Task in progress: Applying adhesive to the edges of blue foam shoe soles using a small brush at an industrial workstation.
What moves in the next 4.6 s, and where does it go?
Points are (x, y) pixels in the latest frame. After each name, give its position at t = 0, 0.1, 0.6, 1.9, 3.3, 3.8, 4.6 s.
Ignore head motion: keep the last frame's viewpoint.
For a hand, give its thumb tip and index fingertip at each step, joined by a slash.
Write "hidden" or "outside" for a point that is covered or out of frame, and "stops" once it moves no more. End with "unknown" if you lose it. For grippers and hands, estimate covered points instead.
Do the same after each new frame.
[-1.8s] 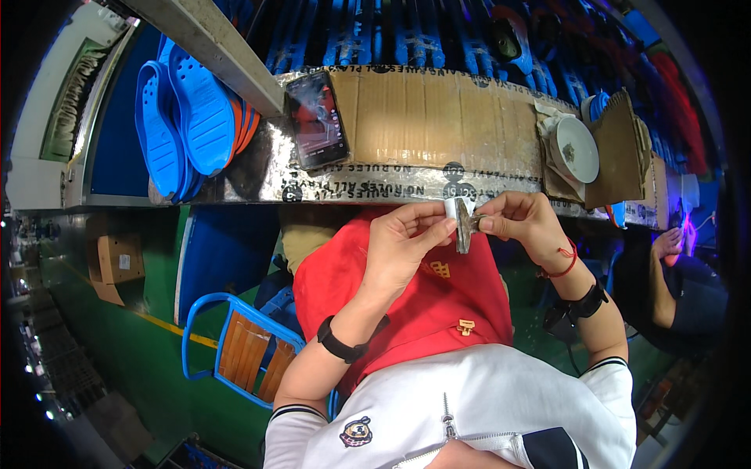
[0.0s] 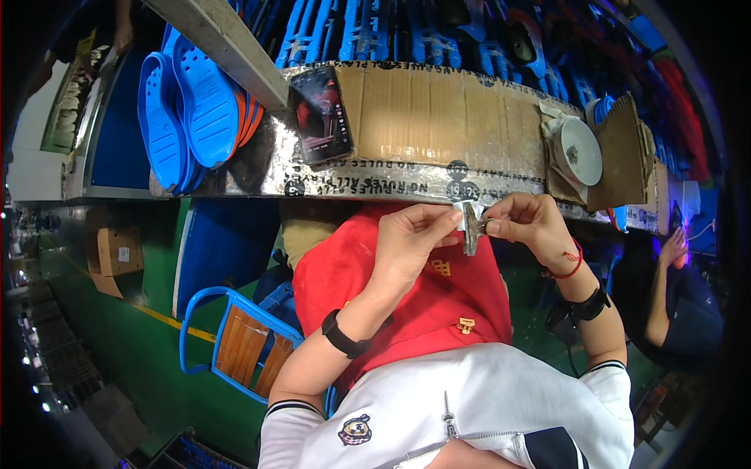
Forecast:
metal clip with white pad: (472, 225) (471, 224) (467, 222) (466, 210) (466, 192) (504, 174) (573, 171)
stack of blue foam soles: (210, 106) (210, 106) (210, 106) (210, 106) (212, 125) (297, 166) (510, 114)
left hand: (455, 215)/(458, 212) (455, 214)/(457, 212) (449, 210)/(452, 207) (442, 205)/(441, 193) (216, 178)/(228, 173) (321, 263)/(315, 240) (507, 179)/(484, 171)
right hand: (491, 229)/(488, 219) (491, 227)/(488, 217) (490, 228)/(483, 211) (487, 215)/(483, 200) (488, 201)/(481, 189) (520, 189)/(520, 176) (584, 191)/(590, 189)

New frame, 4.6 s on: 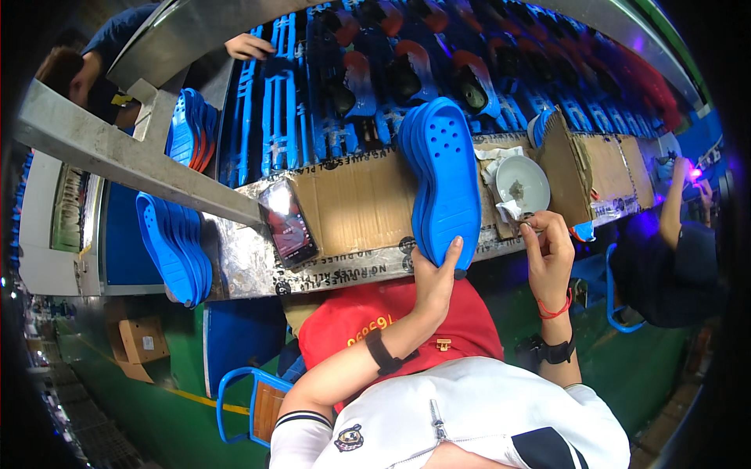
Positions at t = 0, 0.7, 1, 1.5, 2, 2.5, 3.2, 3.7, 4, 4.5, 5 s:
metal clip with white pad: (514, 215) (512, 210) (505, 215) (492, 215) (496, 216) (489, 214) (484, 216) stops
stack of blue foam soles: (176, 249) (176, 249) (173, 241) (217, 308) (239, 258) (230, 217) (251, 204) (271, 190) (253, 208) (269, 233) (273, 205)
left hand: (455, 239)/(438, 234) (187, 284)/(190, 292) (181, 274)/(193, 274) (258, 364)/(254, 334) (272, 325)/(270, 297) (253, 279)/(255, 253) (261, 266)/(265, 241) (281, 260)/(285, 234) (272, 280)/(276, 254) (296, 307)/(299, 278) (295, 276)/(307, 252)
right hand: (529, 230)/(533, 226) (528, 224)/(530, 220) (520, 231)/(521, 227) (509, 224)/(509, 220) (512, 227)/(514, 223) (505, 224)/(507, 222) (501, 226)/(503, 222) stops

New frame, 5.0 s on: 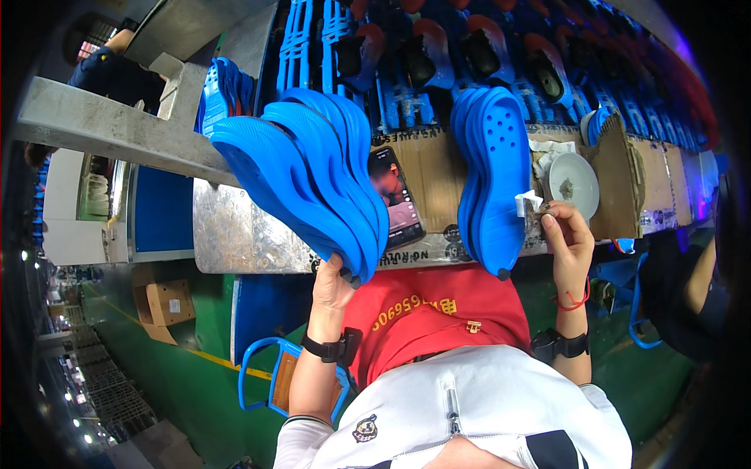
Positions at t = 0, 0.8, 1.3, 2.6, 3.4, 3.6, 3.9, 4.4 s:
metal clip with white pad: (530, 206) (567, 191) (565, 191) (567, 184) (569, 187) (570, 187) (574, 184) (567, 184)
stack of blue foam soles: (494, 179) (494, 179) (494, 179) (495, 178) (467, 174) stops
left hand: (331, 257)/(344, 231) (325, 245)/(318, 230) (328, 245)/(292, 231) (498, 246)/(461, 205) (478, 236)/(443, 200) (477, 235)/(442, 197) (469, 247)/(424, 204) (453, 218)/(437, 208)
right hand: (546, 220)/(548, 216) (578, 202)/(584, 202) (578, 201)/(583, 198) (578, 194)/(581, 191) (581, 196)/(585, 193) (583, 195)/(587, 192) (585, 194)/(589, 192) (580, 191)/(582, 189)

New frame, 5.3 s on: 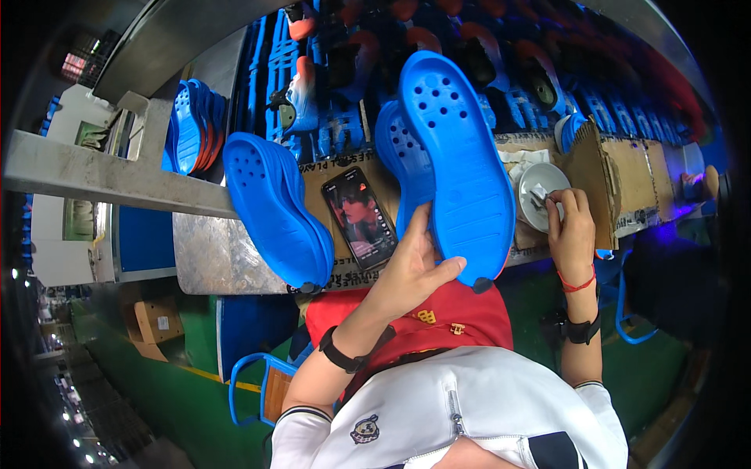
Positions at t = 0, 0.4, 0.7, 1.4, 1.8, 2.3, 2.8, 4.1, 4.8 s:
metal clip with white pad: (539, 195) (538, 197) (537, 194) (537, 195) (536, 194) (535, 194) (535, 194) (530, 217) (537, 209)
small bunch of blue soles: (460, 170) (460, 153) (442, 152) (456, 122) (464, 115) (475, 105) (478, 101) (505, 99) (505, 102)
left hand: (466, 263)/(447, 195) (470, 254)/(453, 194) (467, 244)/(451, 196) (478, 218)/(461, 175) (483, 211)/(466, 168) (495, 203)/(478, 163) (496, 199)/(476, 153) (503, 205)/(478, 154) (503, 207)/(480, 158)
right hand: (555, 203)/(556, 199) (553, 203)/(555, 199) (550, 203)/(552, 199) (549, 201)/(552, 199) (548, 199)/(551, 198) (546, 200)/(551, 198) (548, 200)/(552, 199) (549, 226)/(554, 217) (558, 218)/(561, 207)

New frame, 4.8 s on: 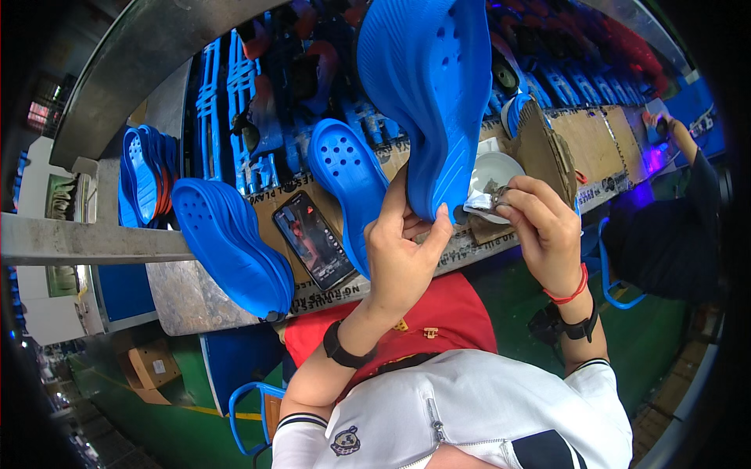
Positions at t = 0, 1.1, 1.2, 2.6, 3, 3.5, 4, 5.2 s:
metal clip with white pad: (485, 204) (491, 191) (491, 190) (471, 208) (479, 208) (494, 191) (659, 237) (498, 196)
small bunch of blue soles: (432, 100) (413, 105) (413, 106) (426, 101) (427, 103) (439, 79) (645, 136) hidden
left hand: (445, 209)/(413, 163) (433, 204)/(400, 162) (435, 204)/(402, 161) (438, 205)/(407, 161) (441, 212)/(408, 168) (453, 205)/(415, 152) (638, 221)/(619, 157) (227, 285)/(221, 284)
right hand: (509, 209)/(510, 198) (502, 192)/(504, 187) (503, 191)/(505, 186) (493, 212)/(495, 201) (501, 211)/(502, 199) (526, 205)/(525, 196) (665, 255)/(664, 253) (512, 201)/(513, 196)

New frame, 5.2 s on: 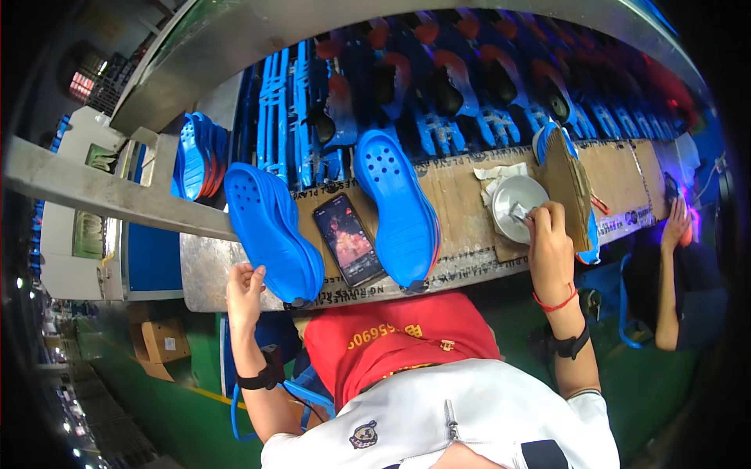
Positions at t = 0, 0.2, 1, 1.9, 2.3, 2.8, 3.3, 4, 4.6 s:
metal clip with white pad: (522, 215) (524, 213) (522, 210) (503, 225) (510, 218) (502, 225) (501, 221) (669, 292) (525, 221)
small bunch of blue soles: hidden (264, 233) (440, 121) (454, 120) (465, 125) (473, 121) (463, 116) hidden hidden
left hand: (260, 268)/(254, 267) (244, 274)/(244, 263) (465, 216)/(434, 170) (467, 222)/(443, 184) (472, 223)/(443, 175) (470, 222)/(441, 174) (465, 220)/(436, 177) unknown
right hand: (535, 221)/(536, 216) (536, 224)/(536, 216) (532, 222)/(536, 215) (521, 234)/(524, 223) (528, 228)/(530, 219) (523, 235)/(523, 227) (521, 225)/(523, 218) (675, 307)/(673, 308) (537, 237)/(540, 231)

